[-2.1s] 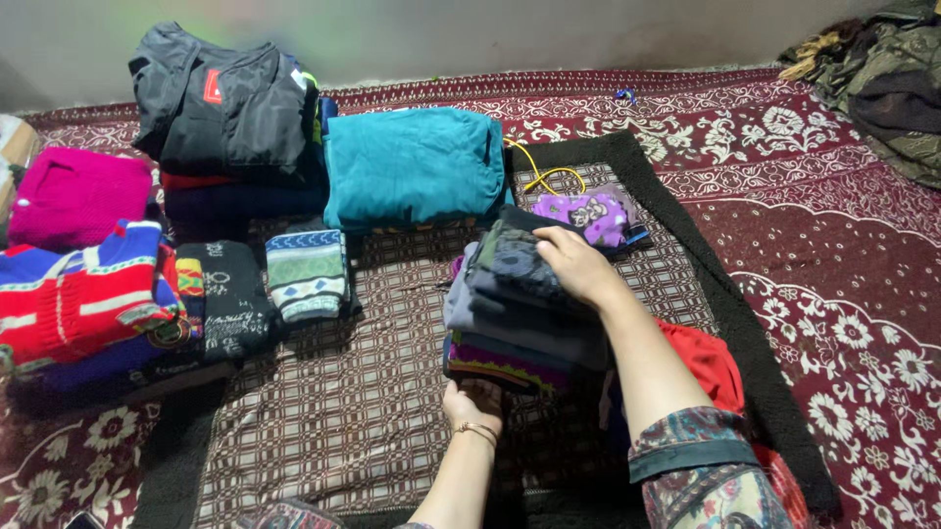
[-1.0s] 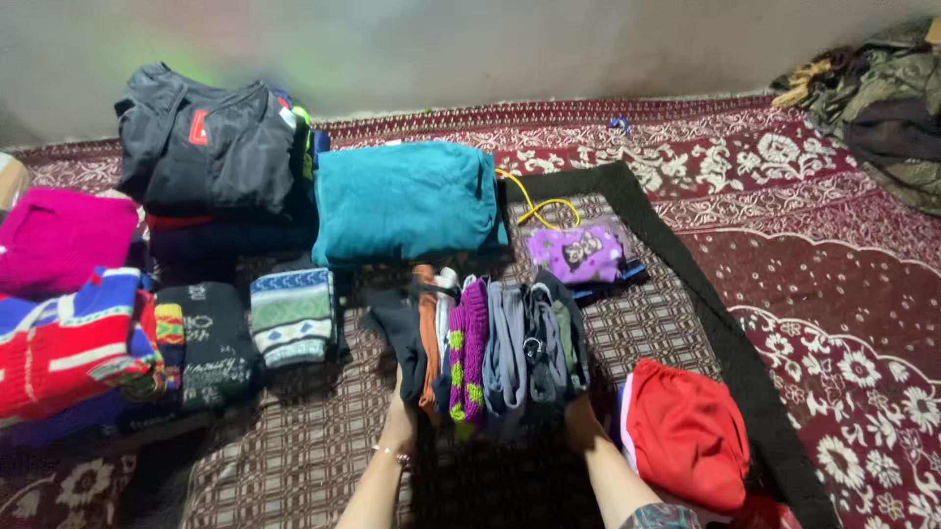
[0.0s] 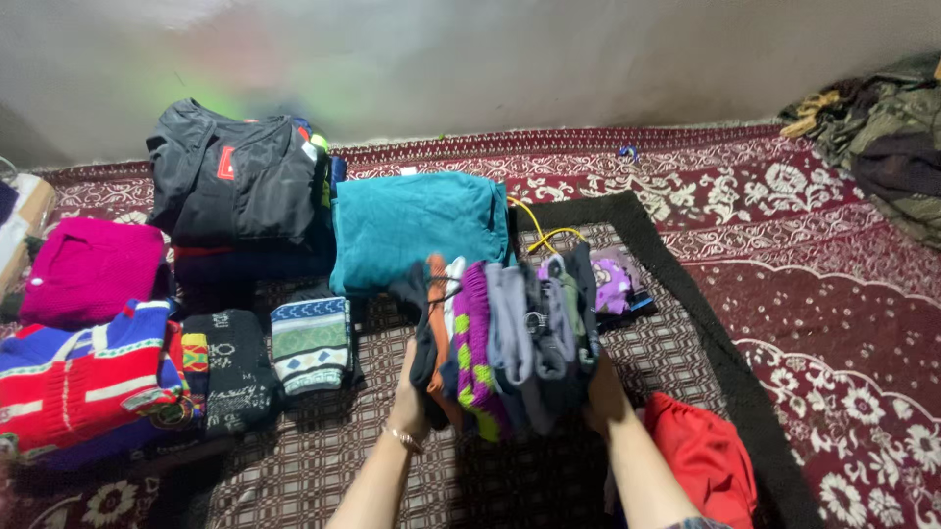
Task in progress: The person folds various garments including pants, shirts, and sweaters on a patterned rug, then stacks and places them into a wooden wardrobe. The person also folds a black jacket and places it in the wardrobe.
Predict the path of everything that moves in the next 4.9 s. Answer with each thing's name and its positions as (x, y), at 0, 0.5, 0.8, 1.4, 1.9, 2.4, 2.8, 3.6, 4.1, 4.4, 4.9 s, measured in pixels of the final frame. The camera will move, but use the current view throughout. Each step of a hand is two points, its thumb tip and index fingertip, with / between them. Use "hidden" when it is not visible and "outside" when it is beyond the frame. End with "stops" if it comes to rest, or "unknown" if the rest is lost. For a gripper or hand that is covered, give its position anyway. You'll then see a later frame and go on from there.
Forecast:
stack of folded multicolored pants: (500, 341) (491, 389) (494, 385) (491, 395) (496, 395) (497, 372) (540, 317) hidden hidden hidden hidden
left hand: (412, 341)/(444, 329) (425, 443)/(457, 407) (420, 461)/(456, 421) (421, 477)/(449, 432) (429, 468)/(454, 426) (421, 378)/(450, 334) (438, 287)/(483, 231) unknown
right hand: (595, 337)/(570, 333) (495, 353)/(512, 318) (489, 342)/(505, 312) (490, 348)/(507, 317) (508, 337)/(520, 310) (503, 305)/(523, 275) (601, 219)/(610, 193) unknown

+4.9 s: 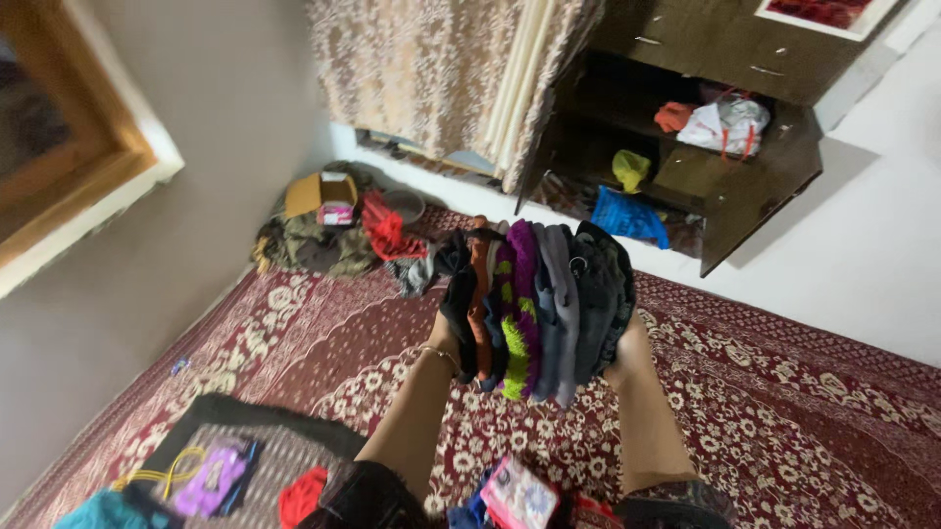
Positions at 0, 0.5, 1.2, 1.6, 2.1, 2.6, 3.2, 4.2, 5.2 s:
stack of folded multicolored pants: (537, 309) (545, 140) (677, 48) (683, 72) (637, 109) (612, 95) (608, 93) (623, 78) (618, 82)
left hand: (460, 274)/(482, 290) (503, 214)/(509, 229) (599, 154)/(606, 162) (593, 165)/(593, 178) (566, 180)/(567, 190) (554, 169)/(557, 171) (551, 163)/(552, 166) (601, 156)/(583, 140) (599, 154)/(580, 132)
right hand: (619, 292)/(589, 290) (634, 234)/(616, 229) (686, 172)/(671, 170) (695, 173)/(670, 178) (640, 173)/(632, 175) (597, 145)/(604, 130) (591, 123)/(598, 115) (582, 121)/(585, 111) (584, 124)/(586, 105)

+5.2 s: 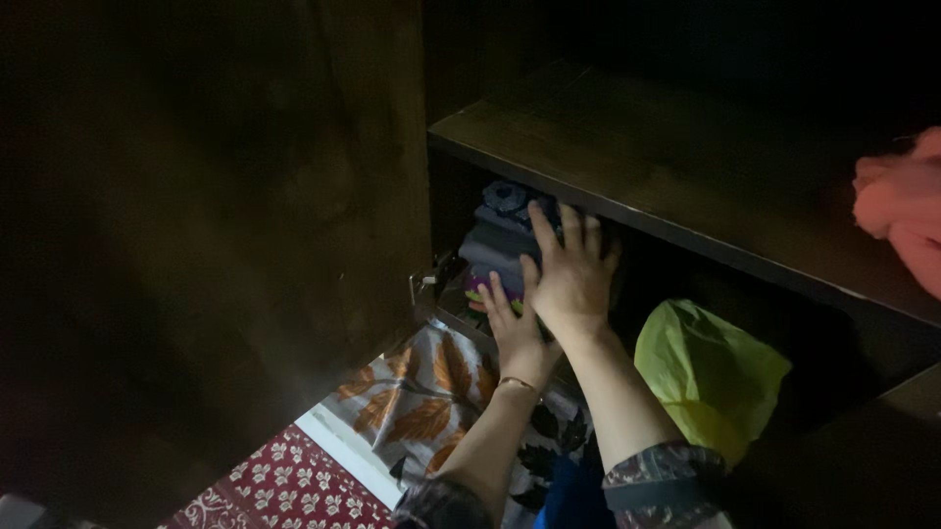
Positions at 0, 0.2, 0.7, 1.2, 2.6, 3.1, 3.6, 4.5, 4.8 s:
stack of folded multicolored pants: (512, 247) (512, 246) (524, 221) (519, 224) (502, 267) stops
yellow-green plastic bag: (709, 376) (709, 376) (709, 376) (709, 376) (709, 376) (657, 404) (614, 415) (401, 424) (402, 429)
left hand: (576, 332)/(526, 267) (572, 337)/(527, 271) (604, 305)/(547, 257) (596, 293)/(578, 253) (599, 374)/(605, 324) (585, 426)/(607, 361) (557, 411)/(556, 338) (425, 425)/(384, 379) (412, 450)/(394, 393)
right hand: (524, 256)/(535, 203) (534, 250)/(544, 193) (556, 207)/(566, 182) (576, 199)/(586, 171) (611, 366)/(614, 324) (587, 409)/(611, 363) (568, 374)/(572, 340) (404, 398)/(407, 365) (405, 428)/(411, 387)

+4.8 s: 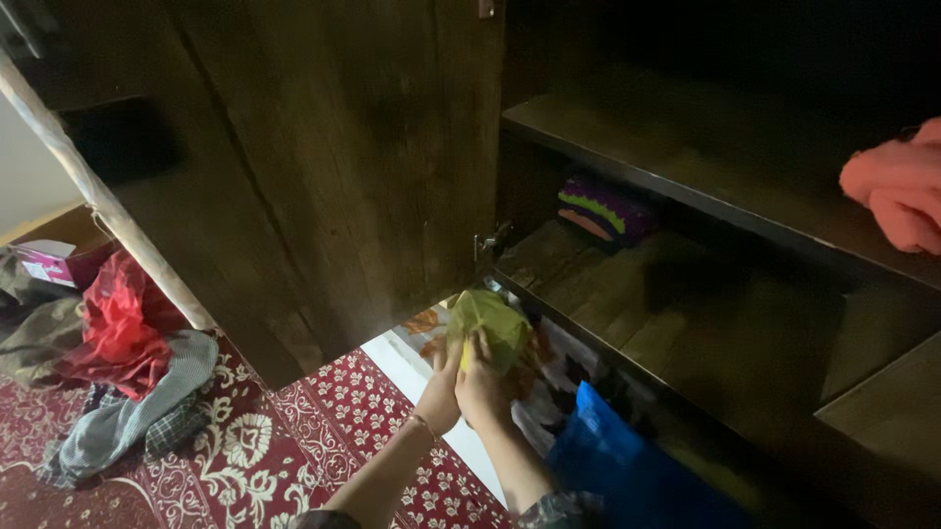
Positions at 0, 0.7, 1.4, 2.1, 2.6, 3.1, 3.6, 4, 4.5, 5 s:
yellow-green plastic bag: (487, 332) (450, 523) (450, 523) (450, 523) (450, 523) (450, 523) (450, 523) hidden hidden hidden
left hand: (465, 384)/(460, 330) (466, 347)/(469, 298) (472, 352)/(475, 302) (443, 418)/(445, 355) outside unknown
right hand: (464, 362)/(475, 329) (480, 345)/(487, 306) (490, 347)/(487, 304) (448, 413)/(452, 352) outside unknown

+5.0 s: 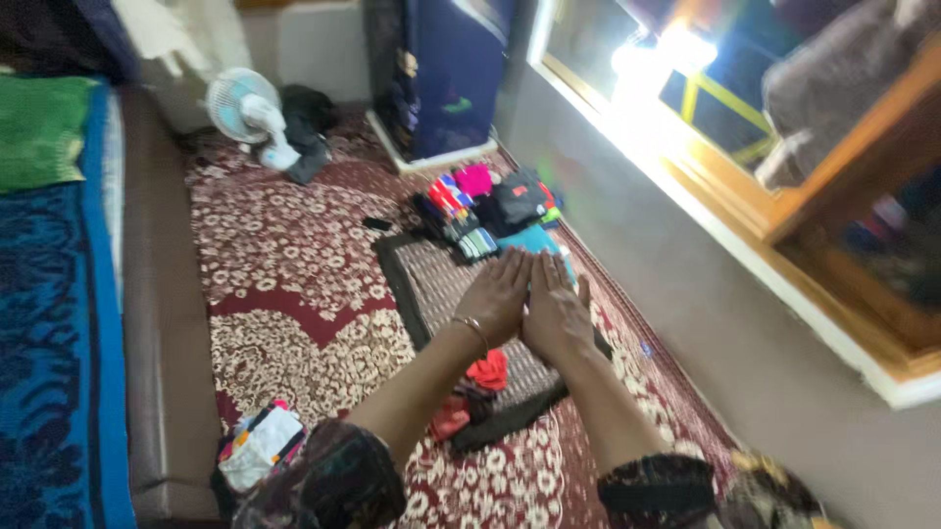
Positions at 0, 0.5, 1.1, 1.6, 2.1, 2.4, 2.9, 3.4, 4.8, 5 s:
stack of folded jackets topped by a black jacket: (519, 201) (519, 201) (519, 201) (519, 201) (519, 201) (519, 201) (519, 201) (519, 201) (536, 184) (537, 186)
left hand: (519, 300)/(528, 252) (478, 209)/(480, 170) (444, 130)/(451, 107) (441, 88)/(452, 70) (438, 89)/(454, 79) (448, 96)/(466, 89) (470, 123)/(489, 116) (491, 147)/(510, 139) (507, 165)/(501, 153) (513, 161)/(504, 149)
right hand: (529, 306)/(540, 251) (486, 210)/(489, 172) (450, 132)/(456, 106) (446, 90)/(456, 68) (437, 95)/(457, 81) (449, 104)/(468, 93) (472, 129)/(491, 124) (495, 155)/(513, 148) (520, 189)/(534, 198) (526, 188)/(539, 201)

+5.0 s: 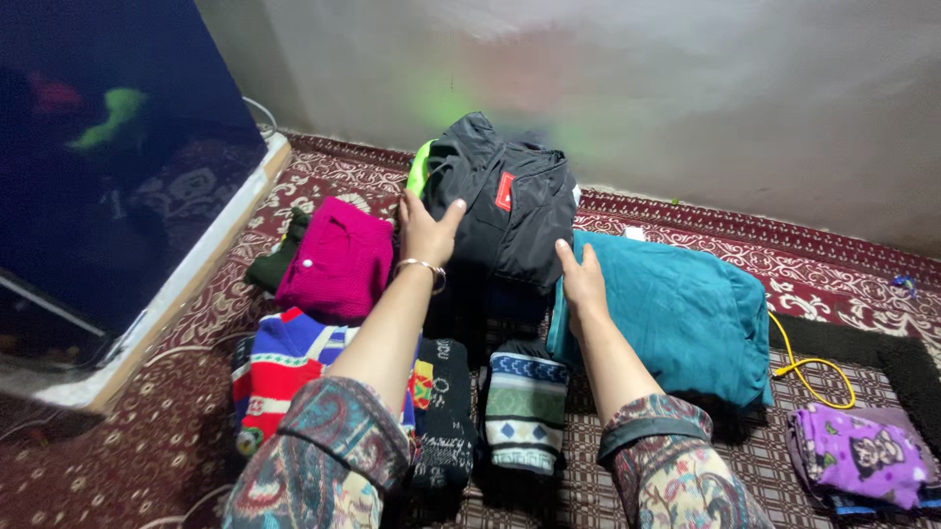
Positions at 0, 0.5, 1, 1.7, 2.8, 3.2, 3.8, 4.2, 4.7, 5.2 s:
stack of folded jackets topped by a black jacket: (497, 206) (499, 208) (497, 210) (498, 211) (659, 130) (719, 376) (679, 501) (670, 485) (651, 493) (695, 528)
left hand: (462, 202)/(400, 187) (449, 215)/(403, 230) (445, 225)/(396, 234) (447, 231)/(411, 245) (600, 179)/(569, 168) (743, 474)/(662, 433) outside outside/(567, 507) (615, 516)/(600, 508) outside
right hand: (558, 244)/(586, 244) (544, 236)/(547, 239) (536, 241)/(540, 246) (535, 247)/(550, 248) (799, 159)/(752, 183) (878, 449)/(850, 453) outside (831, 513)/(806, 489) (792, 505)/(758, 517) outside

